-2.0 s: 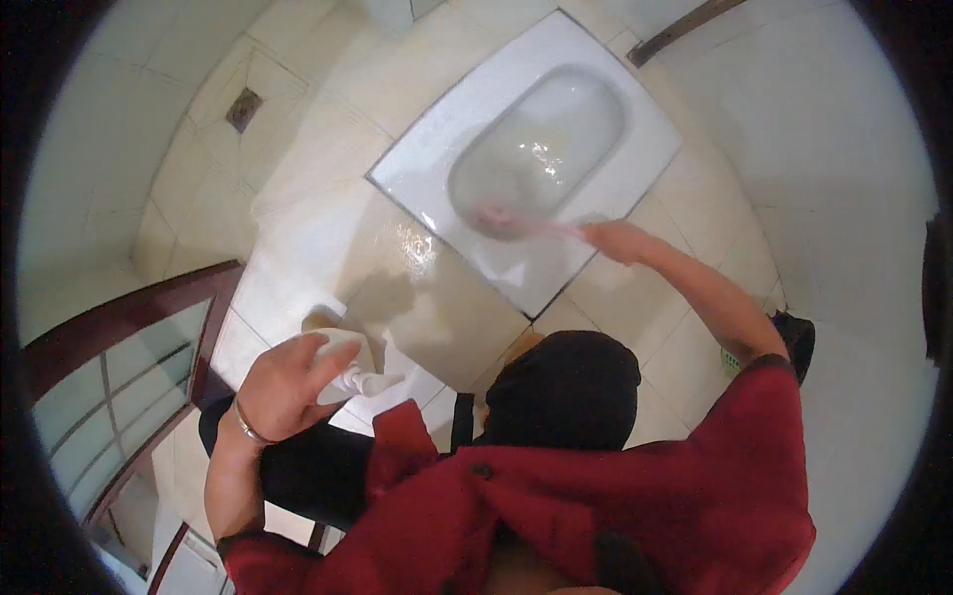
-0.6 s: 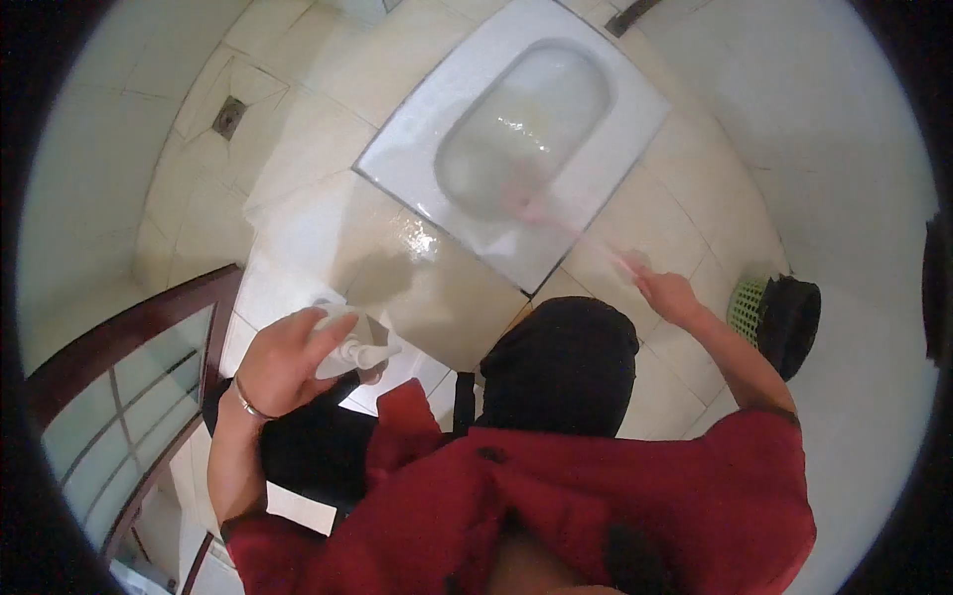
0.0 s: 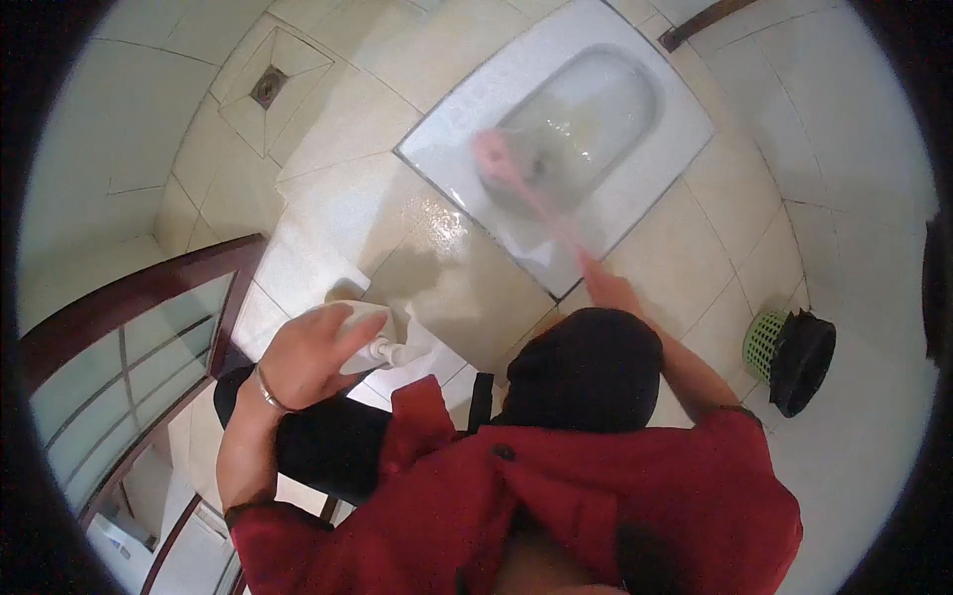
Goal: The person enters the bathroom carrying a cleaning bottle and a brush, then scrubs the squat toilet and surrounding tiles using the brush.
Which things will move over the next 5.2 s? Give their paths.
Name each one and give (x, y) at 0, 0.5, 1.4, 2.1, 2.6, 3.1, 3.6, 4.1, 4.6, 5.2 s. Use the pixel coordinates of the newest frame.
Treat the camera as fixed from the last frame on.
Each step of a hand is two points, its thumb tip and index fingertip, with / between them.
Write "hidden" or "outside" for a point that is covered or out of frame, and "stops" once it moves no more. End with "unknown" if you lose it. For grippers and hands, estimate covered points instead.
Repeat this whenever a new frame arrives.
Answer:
pink long-handled brush: (539, 205) (525, 179) (536, 98) (583, 21) (679, 37) (755, 172) (707, 262) (764, 330) (806, 339) (834, 341)
white pump bottle: (363, 338) (402, 347) (406, 367) (389, 361) (489, 351) (519, 282) (563, 338) (700, 355) (766, 381) (812, 335)
left hand: (351, 377)/(379, 320) (379, 382)/(414, 319) (390, 405)/(424, 338) (368, 409)/(408, 323) (448, 408)/(512, 310) (496, 322)/(541, 255) (538, 373)/(584, 313) (682, 381)/(716, 330) (752, 399)/(780, 354) (805, 355)/(817, 317)
right hand: (582, 284)/(580, 250) (579, 234)/(570, 208) (589, 117)/(577, 96) (615, 53)/(609, 48) (702, 84)/(694, 71) (756, 206)/(755, 198) (718, 331)/(718, 319) (762, 368)/(768, 356) (791, 364)/(798, 354) (830, 345)/(825, 343)

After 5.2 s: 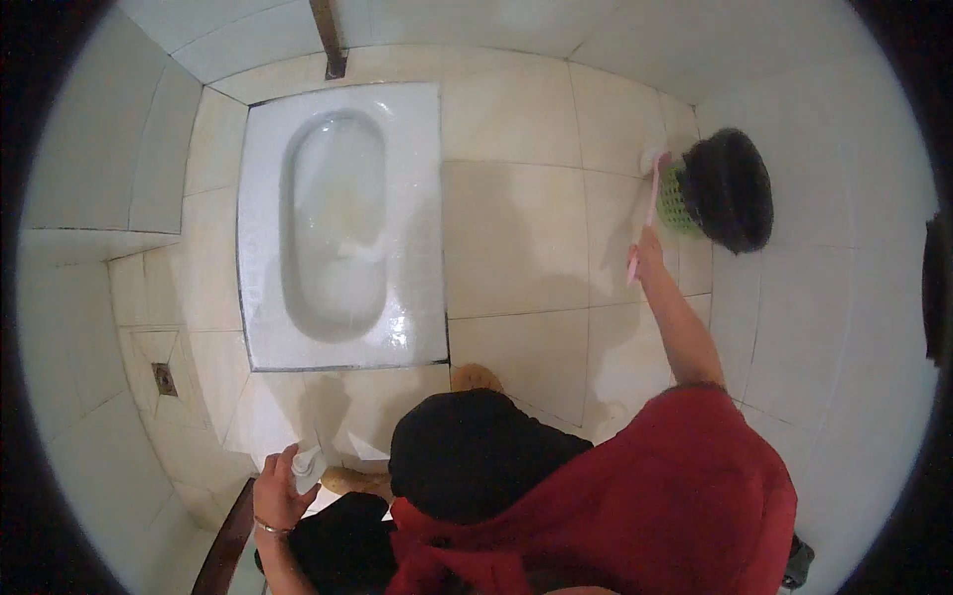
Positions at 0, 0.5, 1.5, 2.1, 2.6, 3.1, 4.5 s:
pink long-handled brush: (651, 211) (707, 121) (603, 93) (673, 140) (632, 137) (660, 57) (583, 41)
white pump bottle: (305, 469) (403, 324) (389, 330) (312, 486) (337, 495) (391, 468) (290, 557)
left hand: (316, 490)/(294, 447) (418, 347)/(393, 305) (404, 353)/(379, 311) (331, 506)/(294, 471) (353, 512)/(320, 477) (407, 486)/(376, 446) (307, 574)/(272, 548)
right hand: (646, 226)/(639, 230) (694, 128)/(698, 130) (623, 136)/(622, 113) (680, 181)/(681, 162) (644, 164)/(643, 158) (621, 65)/(626, 67) (520, 54)/(526, 53)

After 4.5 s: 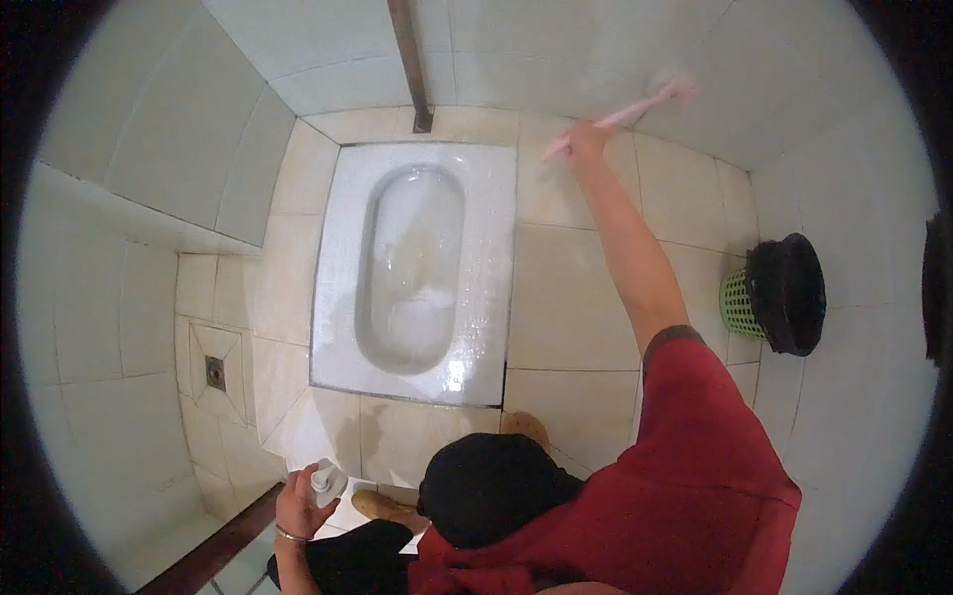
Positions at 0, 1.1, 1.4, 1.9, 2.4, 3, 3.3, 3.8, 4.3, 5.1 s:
pink long-handled brush: (622, 115) (481, 252) (361, 293) (390, 393) (422, 370) (585, 354) (619, 372) (652, 420) (658, 415) (608, 428)
white pump bottle: (326, 482) (237, 461) (232, 486) (240, 469) (256, 468) (344, 450) (375, 451) (474, 439) (480, 426) (449, 425)
left hand: (334, 504)/(313, 468) (245, 474)/(234, 446) (238, 499)/(225, 473) (244, 480)/(236, 457) (259, 481)/(252, 459) (342, 462)/(339, 432) (373, 465)/(370, 433) (470, 453)/(472, 424) (477, 442)/(479, 412) (446, 438)/(447, 409)
right hand: (581, 122)/(586, 122) (477, 296)/(487, 271) (391, 337)/(396, 308) (415, 422)/(416, 405) (445, 428)/(447, 410) (606, 400)/(611, 380) (629, 422)/(634, 404) (658, 465)/(664, 451) (669, 462)/(673, 452) (635, 461)/(637, 447)

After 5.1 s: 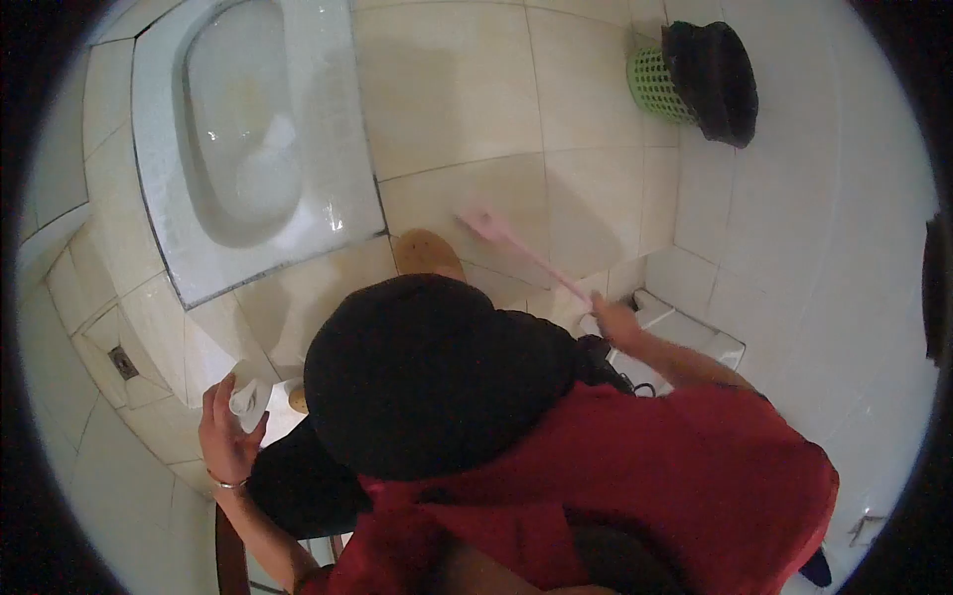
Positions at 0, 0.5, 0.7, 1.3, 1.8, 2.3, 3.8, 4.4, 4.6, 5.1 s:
pink long-handled brush: (542, 268) (552, 233) (484, 134) (354, 119) (454, 41) (511, 166) (131, 282) (144, 429) (147, 405) (123, 419)
white pump bottle: (249, 397) (228, 414) (205, 432) (190, 511) (162, 501) (181, 532) (139, 545) (182, 561) (186, 565) (189, 575)
left hand: (260, 420)/(228, 375) (240, 435)/(206, 394) (216, 449)/(181, 409) (201, 522)/(168, 495) (177, 516)/(145, 485) (195, 546)/(163, 523) (155, 557)/(125, 535) (193, 564)/(173, 555) (197, 570)/(179, 562) (202, 581)/(183, 573)
right hand: (601, 315)/(597, 291) (600, 302)/(599, 278) (559, 242)/(560, 219) (435, 209)/(438, 184) (485, 158)/(502, 124) (557, 264)/(562, 231) (193, 339)/(187, 299) (149, 438)/(143, 424) (159, 414)/(158, 404) (130, 434)/(135, 416)

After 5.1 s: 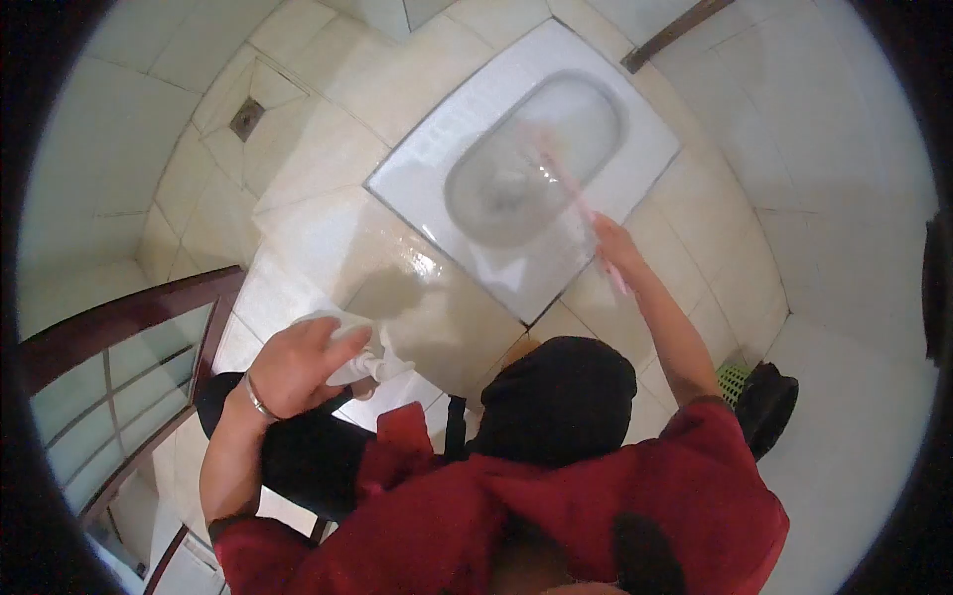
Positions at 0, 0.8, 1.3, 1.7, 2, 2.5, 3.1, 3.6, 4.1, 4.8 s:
pink long-handled brush: (579, 198) (499, 250) (449, 183) (625, 85) (611, 244) (584, 302) (647, 176) hidden hidden hidden
white pump bottle: (350, 350) (273, 358) (281, 355) (307, 347) (328, 297) (377, 324) (248, 363) hidden hidden hidden
left hand: (347, 383)/(365, 334) (280, 387)/(287, 343) (285, 386)/(292, 333) (299, 380)/(318, 326) (314, 332)/(337, 285) (360, 351)/(390, 309) (236, 416)/(277, 332) unknown
right hand: (597, 221)/(589, 219) (517, 267)/(514, 263) (501, 217)/(505, 199) (641, 118)/(639, 111) (624, 297)/(630, 278) (620, 340)/(622, 320) (703, 226)/(698, 209) unknown

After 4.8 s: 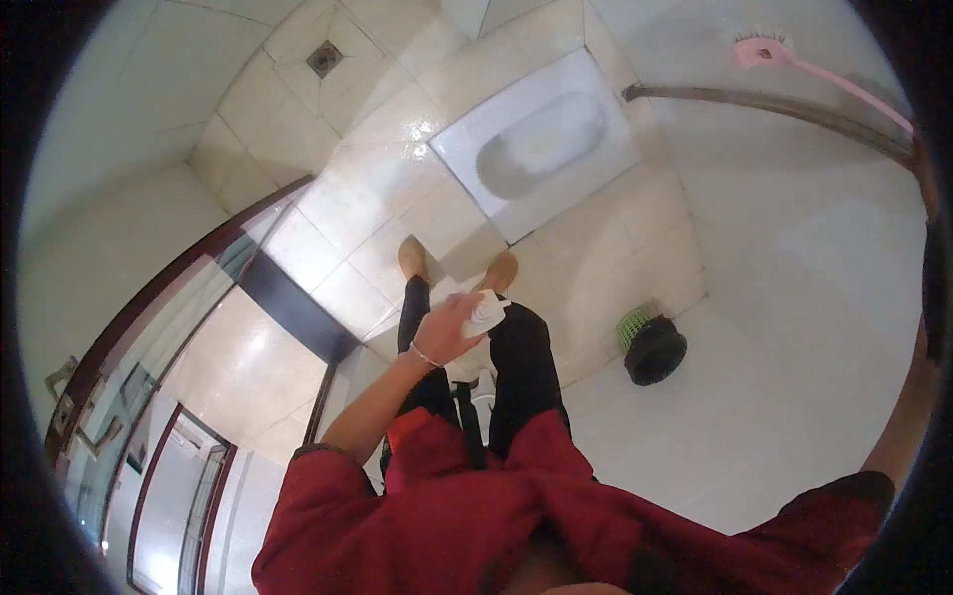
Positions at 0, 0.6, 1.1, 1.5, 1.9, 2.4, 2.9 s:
pink long-handled brush: (837, 82) (713, 148) (496, 209) (473, 197) (521, 172) (505, 180) (492, 190)
white pump bottle: (481, 312) (433, 354) (454, 234) (458, 207) (477, 203) stops
left hand: (485, 339)/(483, 301) (439, 369)/(431, 338) (459, 239)/(449, 231) (464, 211)/(456, 204) (481, 209)/(474, 201) stops

